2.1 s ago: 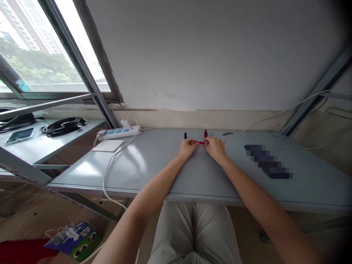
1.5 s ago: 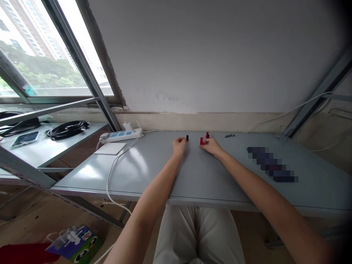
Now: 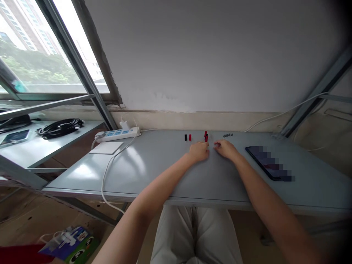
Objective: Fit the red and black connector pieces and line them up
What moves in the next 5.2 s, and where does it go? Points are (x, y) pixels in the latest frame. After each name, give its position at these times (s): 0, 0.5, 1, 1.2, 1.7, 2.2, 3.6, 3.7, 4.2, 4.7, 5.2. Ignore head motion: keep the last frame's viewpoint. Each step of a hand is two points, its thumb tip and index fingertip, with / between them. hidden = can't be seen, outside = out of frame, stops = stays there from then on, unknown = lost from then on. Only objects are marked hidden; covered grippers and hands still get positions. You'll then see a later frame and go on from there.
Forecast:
red connector piece: (206, 138) (206, 136) (202, 142) (199, 142) (198, 145) (198, 144) (201, 143) (201, 143) (198, 138) (194, 137) (194, 136)
left hand: (208, 151)/(210, 148) (206, 144)/(210, 137) (201, 142)/(201, 142) (197, 143)/(197, 143) (195, 146)/(195, 145) (195, 145)/(194, 145) (200, 144)/(199, 144) (198, 143)/(198, 143) (191, 138)/(192, 138) (186, 138)/(188, 139) (186, 138)/(189, 139)
right hand: (215, 147)/(214, 143) (211, 147)/(210, 142) (208, 147)/(209, 142) (208, 146)/(208, 142) (207, 146)/(208, 142) (210, 144)/(208, 142) (205, 142)/(204, 144) (204, 144)/(204, 144) (199, 144)/(199, 143) (193, 141)/(193, 140) (194, 141)/(196, 139)

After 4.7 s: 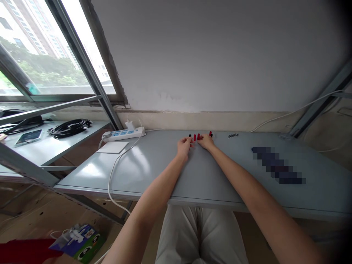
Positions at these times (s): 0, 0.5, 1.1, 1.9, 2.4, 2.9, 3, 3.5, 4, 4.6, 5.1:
black connector piece: hidden hidden hidden (212, 141) (208, 145) (206, 144) (206, 144) (207, 143) (210, 144) (207, 142) (203, 136)
left hand: (191, 138)/(193, 140) (191, 138)/(193, 140) (213, 147)/(213, 136) (209, 142)/(210, 140) (205, 146)/(203, 146) (204, 145)/(201, 145) (203, 145)/(201, 145) (204, 144)/(202, 144) (207, 146)/(205, 145) (203, 142)/(202, 140) (194, 138)/(195, 139)
right hand: (198, 141)/(198, 141) (198, 141)/(201, 139) (218, 147)/(216, 143) (214, 145)/(213, 141) (213, 144)/(212, 141) (217, 138)/(217, 139) (217, 138)/(217, 139) (217, 139)/(218, 141) (212, 142)/(213, 144) (209, 146)/(209, 145) (202, 141)/(203, 140)

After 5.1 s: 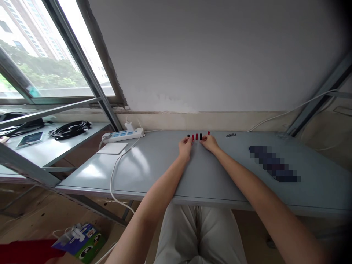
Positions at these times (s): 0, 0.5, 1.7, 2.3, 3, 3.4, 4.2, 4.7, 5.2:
red connector piece: (209, 133) (209, 133) (209, 134) (205, 146) (203, 142) (204, 143) (210, 138) (205, 136) (205, 136)
left hand: (192, 138)/(193, 139) (192, 139)/(194, 141) (199, 146)/(201, 146) (205, 149)/(206, 145) (200, 142)/(200, 141) (201, 143)/(201, 143) (197, 141)/(198, 141) (197, 141)/(198, 142) (203, 152)/(204, 146)
right hand: (200, 141)/(201, 140) (200, 141)/(201, 140) (208, 137)/(209, 137) (208, 147)/(208, 149) (211, 146)/(210, 144) (210, 146)/(208, 144) (207, 142)/(208, 142) (203, 141)/(204, 140) (207, 151)/(207, 145)

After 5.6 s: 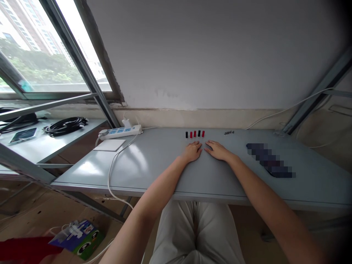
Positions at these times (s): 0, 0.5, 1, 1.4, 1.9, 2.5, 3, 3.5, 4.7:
red connector piece: (203, 133) (203, 133) (203, 133) (203, 133) (203, 133) (205, 134) (200, 139) (197, 141) (210, 133)
left hand: (201, 149)/(202, 144) (202, 150)/(202, 144) (201, 150)/(202, 144) (201, 148)/(202, 146) (195, 144)/(196, 143) (200, 138)/(198, 133) (196, 138)/(198, 137) (195, 140)/(196, 139) (202, 147)/(204, 149)
right hand: (205, 149)/(205, 143) (205, 149)/(205, 143) (205, 149)/(205, 143) (205, 149)/(204, 142) (201, 143)/(200, 138) (210, 131)/(209, 134) (203, 141)/(202, 140) (207, 143)/(206, 142) (208, 135)/(209, 134)

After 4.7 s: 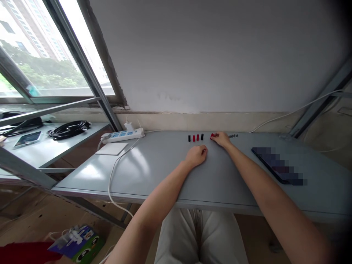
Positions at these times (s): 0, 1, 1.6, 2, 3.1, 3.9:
black connector piece: (202, 136) (202, 136) (202, 136) (202, 137) (206, 146) (204, 146)
left hand: (206, 151)/(207, 153) (206, 152)/(208, 153) (198, 149)/(198, 153) (199, 148)/(197, 147) (203, 145)/(203, 144) (200, 140)/(200, 151)
right hand: (211, 138)/(212, 138) (214, 139)/(213, 139) (203, 145)/(204, 143) (201, 142)/(203, 141) (211, 148)/(211, 148) (209, 148)/(210, 147)

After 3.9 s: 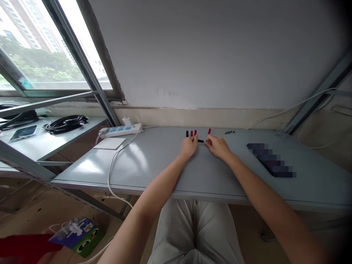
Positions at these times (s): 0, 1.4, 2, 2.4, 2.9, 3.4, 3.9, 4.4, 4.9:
red connector piece: (196, 132) (196, 132) (196, 132) (196, 132) (196, 132) (196, 132) (196, 132) (195, 132) (202, 138)
black connector piece: (201, 141) (202, 142) (211, 135) stops
left hand: (197, 136)/(197, 146) (204, 143)/(203, 140) (202, 146)/(202, 148) (202, 146)/(201, 148) (202, 146)/(201, 148) (203, 147)/(202, 148) (202, 147)/(199, 134) (201, 141)/(194, 126) (199, 137)/(201, 136)
right hand: (206, 144)/(207, 143) (204, 145)/(205, 146) (210, 137)/(212, 138) (210, 136)/(212, 137) (209, 135)/(211, 137) (213, 137)/(213, 138) (212, 142)/(215, 142) (211, 142)/(212, 144) (213, 136)/(213, 137)

